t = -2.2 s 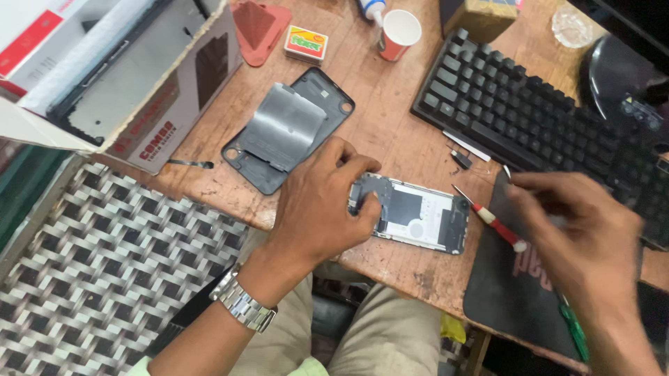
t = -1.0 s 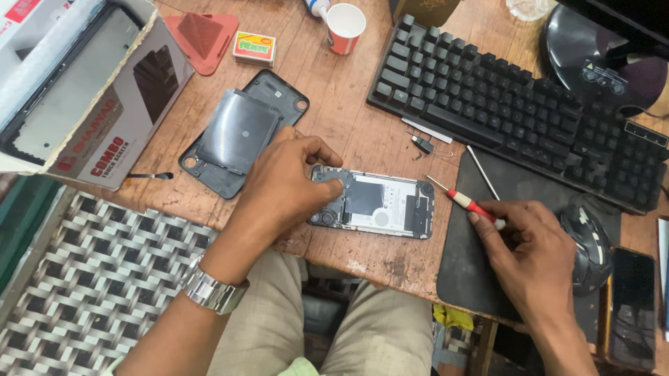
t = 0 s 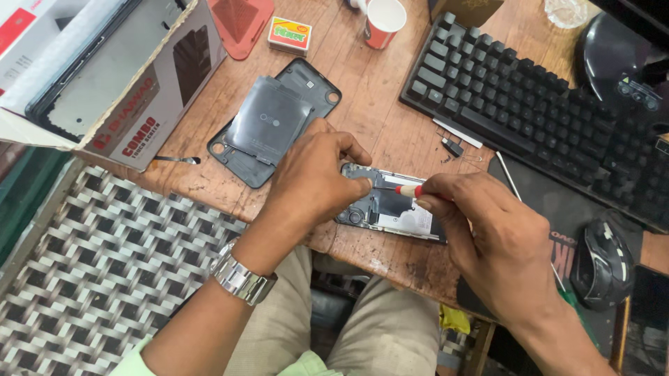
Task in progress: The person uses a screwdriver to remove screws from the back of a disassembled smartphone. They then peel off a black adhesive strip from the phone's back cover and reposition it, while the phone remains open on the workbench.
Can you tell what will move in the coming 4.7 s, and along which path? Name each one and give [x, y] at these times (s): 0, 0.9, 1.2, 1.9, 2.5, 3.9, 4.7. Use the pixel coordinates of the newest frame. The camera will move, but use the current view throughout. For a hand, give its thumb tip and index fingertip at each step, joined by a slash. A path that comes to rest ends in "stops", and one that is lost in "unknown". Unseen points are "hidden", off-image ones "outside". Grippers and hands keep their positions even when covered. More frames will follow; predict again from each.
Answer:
opened smartphone: [395, 204] [395, 204] [393, 205] [394, 207] [393, 206] [397, 205] [381, 205]
small red and white screwdriver: [414, 191] [401, 184] [402, 184] [411, 186] hidden [413, 183] [399, 209]
right hand: [429, 202]/[432, 185] [406, 212]/[391, 177] [406, 202]/[393, 175] [408, 201]/[407, 178] [417, 213]/[396, 187] [427, 188]/[420, 165] [381, 203]/[379, 184]

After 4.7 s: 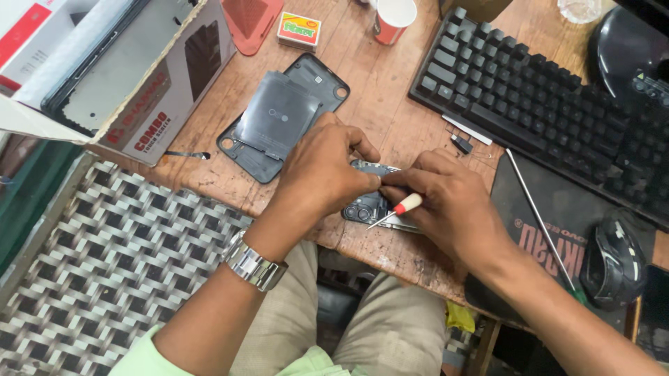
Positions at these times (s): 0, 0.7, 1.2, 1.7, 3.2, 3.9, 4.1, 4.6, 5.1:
opened smartphone: [389, 202] [389, 200] [402, 200] [400, 199] [399, 197] [398, 191] [401, 192] [406, 195] [410, 200]
small red and white screwdriver: [408, 205] [396, 189] [346, 103] [376, 87] [406, 197] [385, 210] [386, 211] [397, 219] [406, 224]
left hand: [374, 181]/[368, 158] [368, 178]/[365, 155] [340, 165]/[353, 140] [334, 166]/[350, 131] [353, 200]/[371, 171] [352, 201]/[379, 173] [351, 208]/[373, 188] [353, 209]/[378, 190] [357, 212]/[381, 192]
right hand: [389, 199]/[387, 180] [390, 202]/[385, 177] [338, 115]/[331, 96] [355, 110]/[358, 84] [408, 208]/[406, 189] [403, 238]/[393, 207] [393, 231]/[406, 212] [406, 234]/[415, 218] [402, 250]/[405, 195]

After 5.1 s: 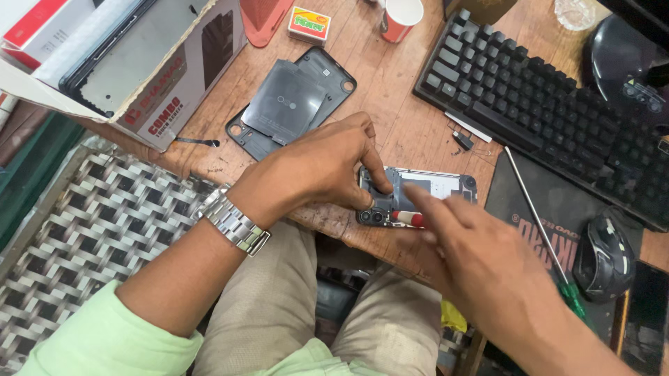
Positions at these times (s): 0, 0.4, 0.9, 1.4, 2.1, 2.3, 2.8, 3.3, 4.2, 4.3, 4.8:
opened smartphone: [415, 195] [415, 197] [421, 197] [423, 195] [427, 197] [425, 195] [432, 176] [448, 175] [454, 170] [451, 171] [482, 157]
small red and white screwdriver: [411, 218] [428, 218] [451, 218] [491, 216] [526, 216] hidden hidden hidden hidden hidden hidden
left hand: [364, 206]/[387, 187] [365, 209]/[386, 189] [374, 209]/[393, 191] [382, 198]/[397, 168] [376, 234]/[386, 119] [375, 231]/[382, 119] [383, 199]/[379, 94] [348, 182]/[357, 90] [361, 159]/[361, 120] [362, 159]/[363, 129] [359, 159]/[365, 137]
right hand: [407, 243]/[410, 191] [413, 248]/[403, 221] [449, 227]/[450, 209] [482, 219]/[488, 202] [496, 219]/[519, 193] [459, 236]/[476, 170] [453, 217]/[477, 167] [493, 195]/[496, 179] [507, 203]/[502, 182] [505, 197]/[497, 181] [505, 183]/[524, 180]

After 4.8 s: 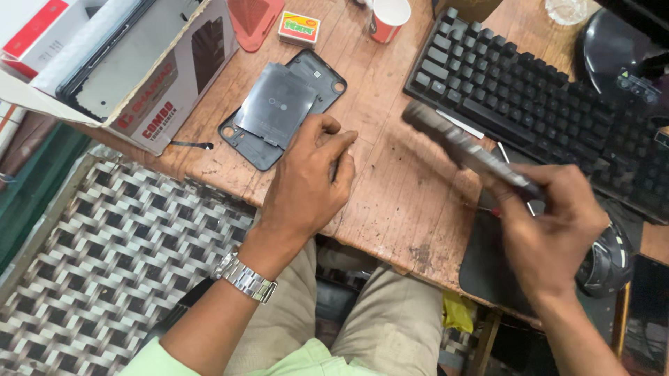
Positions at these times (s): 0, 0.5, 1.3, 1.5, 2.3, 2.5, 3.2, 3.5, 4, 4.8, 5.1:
opened smartphone: [470, 153] [485, 201] [442, 236] stops
left hand: [347, 157]/[353, 135] [353, 151]/[355, 142] [364, 143]/[355, 140] [370, 152]/[362, 143] [369, 161]/[364, 153] [375, 168]/[368, 159] [373, 162]/[367, 156] [318, 95]/[315, 91] [307, 93]/[309, 91] [355, 150]/[363, 133] [337, 157]/[346, 155]
right hand: [494, 178]/[511, 174] [528, 222]/[529, 215] [471, 253]/[493, 234] [472, 251]/[491, 228] [466, 205]/[467, 191] [465, 200]/[464, 190] [456, 200]/[461, 190] [415, 148]/[418, 141] [322, 96]/[323, 91] [403, 163]/[401, 157] [401, 154]/[401, 146]

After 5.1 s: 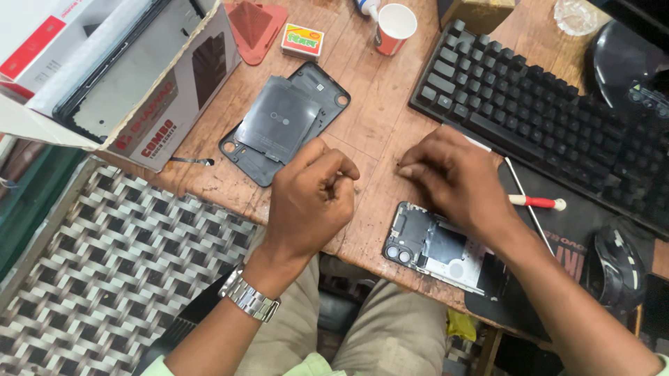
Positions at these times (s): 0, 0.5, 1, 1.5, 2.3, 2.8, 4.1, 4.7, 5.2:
opened smartphone: [445, 250] [445, 250] [445, 250] [445, 250] [434, 241] [407, 221] stops
left hand: [341, 176]/[350, 175] [350, 201]/[357, 201] [339, 187]/[344, 188] [344, 185]/[349, 187] [358, 188]/[374, 169] [406, 229]/[411, 151] [399, 249]/[419, 180] stops
right hand: [406, 172]/[407, 163] [400, 166]/[404, 149] [326, 119]/[329, 107] [454, 211]/[452, 177] [445, 282]/[473, 228] [432, 281]/[480, 188] [434, 272]/[489, 190] [455, 255]/[468, 210] [442, 270]/[454, 222]

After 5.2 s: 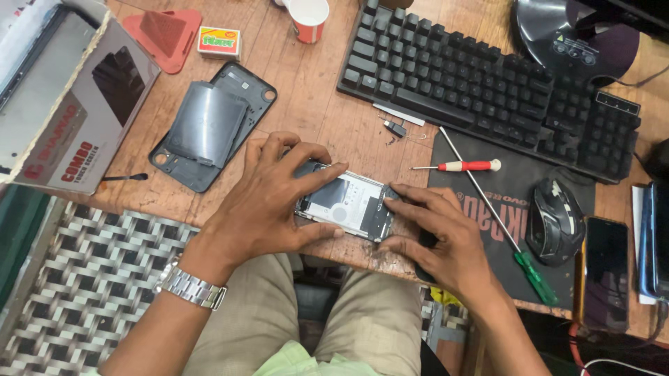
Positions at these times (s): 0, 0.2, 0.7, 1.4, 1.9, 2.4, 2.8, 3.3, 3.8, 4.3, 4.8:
opened smartphone: [345, 204] [344, 202] [341, 203] [333, 198] [332, 194] [332, 181] [328, 190] [332, 191] stops
left hand: [338, 239]/[342, 169] [336, 238]/[342, 164] [336, 238]/[324, 130] [328, 230]/[293, 108] [327, 209]/[295, 127] [287, 161]/[327, 132] [261, 144]/[312, 106] [275, 141]/[326, 113] [280, 142]/[332, 115] stops
right hand: [384, 249]/[388, 200] [385, 247]/[386, 201] [385, 249]/[391, 199] [382, 237]/[384, 202] [389, 231]/[390, 207] [363, 248]/[376, 218] [355, 218]/[363, 182] [346, 177]/[350, 169] [357, 161]/[359, 164] [353, 189]/[352, 182] [350, 169]/[351, 140]

